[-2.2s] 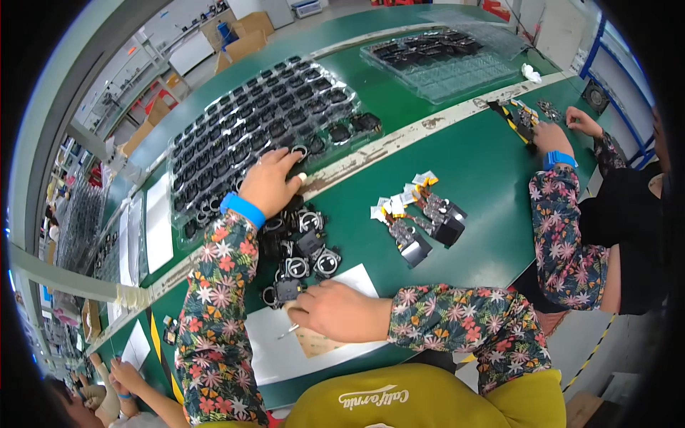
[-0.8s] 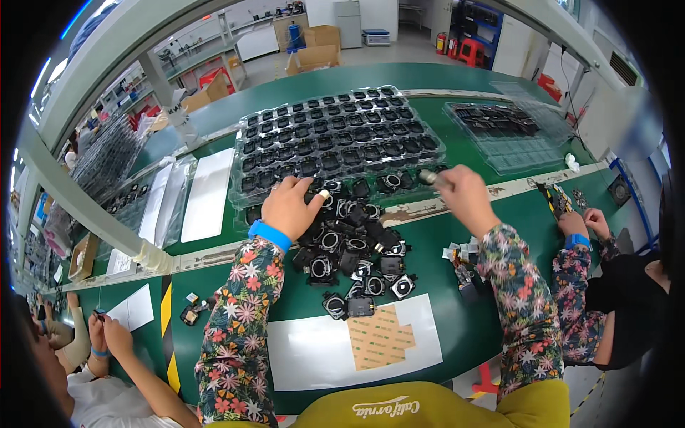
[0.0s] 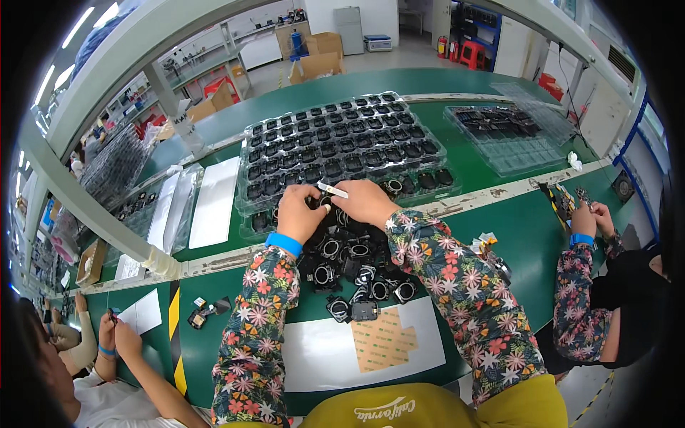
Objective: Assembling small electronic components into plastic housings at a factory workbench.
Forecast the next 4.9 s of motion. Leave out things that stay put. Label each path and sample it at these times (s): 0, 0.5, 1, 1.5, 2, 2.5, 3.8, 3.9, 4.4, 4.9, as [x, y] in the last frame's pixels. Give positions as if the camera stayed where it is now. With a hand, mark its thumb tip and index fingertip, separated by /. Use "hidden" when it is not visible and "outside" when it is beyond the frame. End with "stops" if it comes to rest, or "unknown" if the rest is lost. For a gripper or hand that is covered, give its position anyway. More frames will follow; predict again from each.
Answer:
metal tweezers: [333, 190] [364, 239] [347, 190] [353, 183] [351, 181] [351, 189] [387, 178] [384, 179] [393, 204] [411, 253]
black plastic watch housing: hidden hidden [324, 203] [328, 202] [313, 195] [331, 246] hidden hidden hidden hidden
pile of black watch housings: [353, 262] [358, 280] [350, 277] stops
left hand: [325, 210]/[315, 199] [342, 256]/[344, 242] [321, 206]/[319, 192] [323, 203]/[322, 191] [309, 189]/[309, 182] [324, 237]/[328, 231] [319, 210]/[321, 205] [319, 209]/[320, 204] [297, 186]/[295, 178] [294, 208]/[280, 197]
right hand: [334, 200]/[338, 192] [372, 244]/[363, 237] [352, 199]/[364, 185] [358, 198]/[361, 187] [362, 194]/[366, 187] [358, 201]/[360, 195] [388, 194]/[395, 183] [389, 191]/[394, 182] [399, 207]/[405, 203] [411, 259]/[413, 252]

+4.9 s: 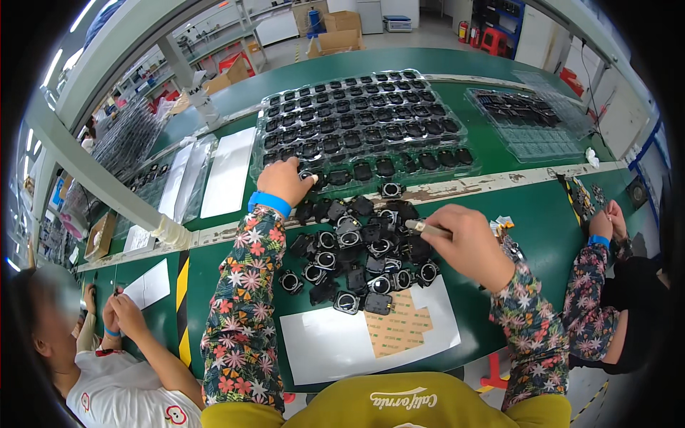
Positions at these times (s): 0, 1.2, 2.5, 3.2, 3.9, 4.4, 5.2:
metal tweezers: [430, 229] [424, 264] [392, 284] [480, 140] [463, 115] [475, 104] [475, 142]
clear plastic tray filled with black housings: [353, 114] [353, 114] [353, 114] [354, 119] [353, 119] [355, 118] [358, 133]
black plastic watch housing: [349, 238] [361, 246] [406, 164] hidden hidden hidden hidden
left hand: [309, 179]/[295, 168] [358, 230]/[359, 221] [395, 169]/[396, 167] [273, 120]/[269, 117] [254, 158]/[250, 144] [242, 151]/[240, 131] [258, 177]/[252, 159]
right hand: [430, 235]/[432, 228] [423, 269]/[421, 259] [403, 289]/[402, 278] [471, 154]/[471, 153] [461, 123]/[466, 125] [473, 115]/[477, 121] [477, 152]/[482, 155]

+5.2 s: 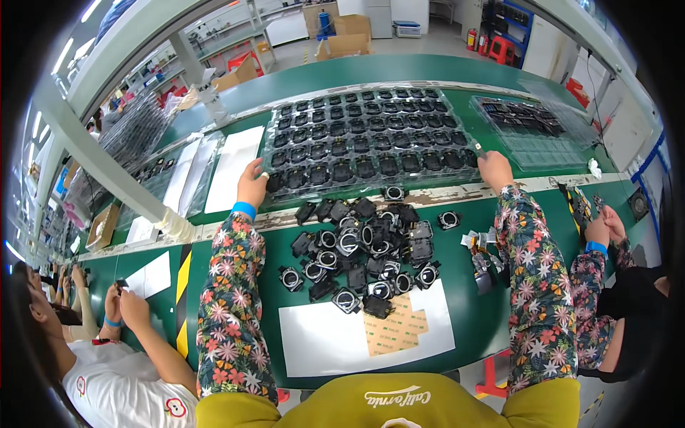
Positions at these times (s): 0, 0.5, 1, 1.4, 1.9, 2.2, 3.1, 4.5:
metal tweezers: [479, 150] [455, 180] [407, 191] [364, 325] [381, 276] [388, 271] [498, 244] [446, 241]
circuit board with small screen and battery: hidden hidden hidden hidden hidden hidden [489, 260] [418, 267]
pile of black watch housings: [362, 250] [366, 246] [369, 247] [384, 244] [397, 231] [399, 234] [390, 230] [390, 230]
left hand: [267, 175]/[261, 157] [311, 214]/[306, 207] [316, 242]/[313, 208] [344, 292]/[343, 230] [358, 293]/[366, 242] [370, 308]/[379, 261] [407, 279]/[416, 256] [392, 287]/[393, 278]
right hand: [481, 160]/[486, 163] [455, 189]/[454, 184] [418, 201]/[421, 200] [378, 325]/[366, 299] [401, 282]/[397, 269] [403, 276]/[397, 263] [495, 247]/[498, 250] [422, 255]/[420, 250]

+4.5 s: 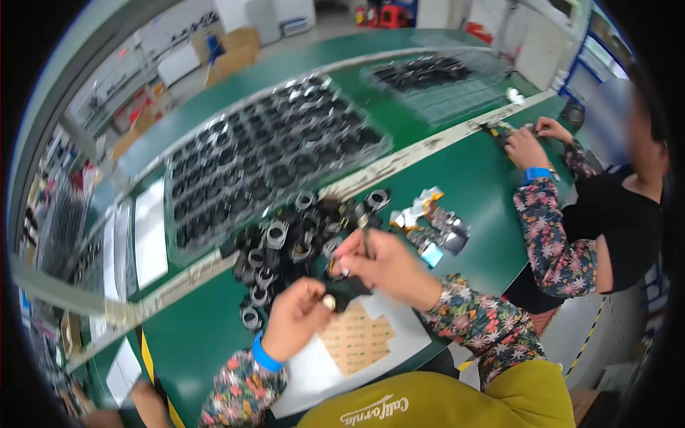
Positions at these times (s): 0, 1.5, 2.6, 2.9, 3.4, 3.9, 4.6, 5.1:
metal tweezers: [366, 238] [335, 318] [371, 243] [368, 231] [401, 221] [411, 284] [407, 279] [406, 279]
black plastic watch housing: [334, 300] [316, 284] [324, 309] [323, 309] [336, 305] [346, 273] [349, 284] [351, 287]
circuit board with small screen and battery: [345, 276] [345, 286] [355, 327] [354, 329] [369, 321] [374, 274] stops
left hand: [328, 303]/[326, 293] [309, 295]/[310, 281] [318, 314]/[326, 302] [320, 311]/[327, 302] [328, 311]/[335, 295] [341, 276]/[342, 266] [345, 288]/[345, 275] [348, 288]/[347, 278]
right hand: [344, 261]/[341, 256] [357, 300]/[327, 289] [361, 227]/[348, 256] [359, 215]/[350, 246] [384, 235]/[380, 231] [402, 298]/[396, 292] [393, 296]/[388, 288] [396, 291]/[388, 284]

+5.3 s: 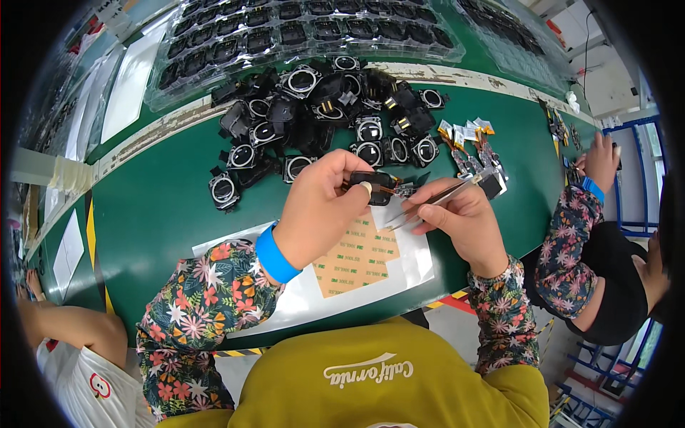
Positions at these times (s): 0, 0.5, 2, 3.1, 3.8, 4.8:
metal tweezers: [437, 199] [426, 194] [455, 182] [451, 182] [449, 212] [389, 171]
black plastic watch housing: [371, 187] [366, 188] [364, 193] [359, 178] stops
circuit board with small screen and battery: [408, 187] [395, 190] [402, 204] [393, 180] [389, 178] [396, 188]
right hand: [420, 209]/[413, 199] [410, 200]/[403, 200] [442, 181]/[434, 177] [447, 174]/[436, 168] [418, 199]/[417, 185] [380, 185]/[388, 166]

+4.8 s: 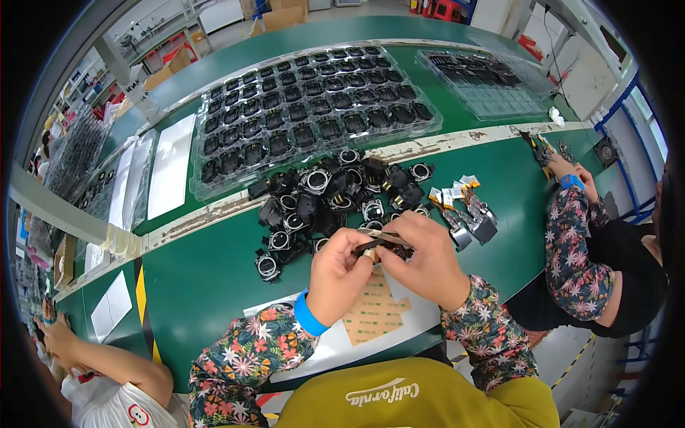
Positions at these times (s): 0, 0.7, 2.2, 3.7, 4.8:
metal tweezers: [391, 238] [386, 286] [322, 320] [472, 168] [378, 289]
black plastic watch housing: [371, 248] [239, 226] [220, 188] hidden hidden
circuit board with small screen and battery: [398, 249] [265, 220] [226, 199] hidden hidden
circuit board with small screen and battery: [454, 226] [454, 226] [454, 226] [450, 216] [389, 257]
left hand: [370, 256]/[371, 243] [240, 235]/[232, 226] [220, 184]/[214, 176] [357, 277]/[366, 258] [352, 270]/[370, 244]
right hand: [386, 249]/[389, 234] [376, 285]/[366, 269] [349, 309]/[340, 295] [447, 183]/[446, 185] [403, 272]/[380, 256]

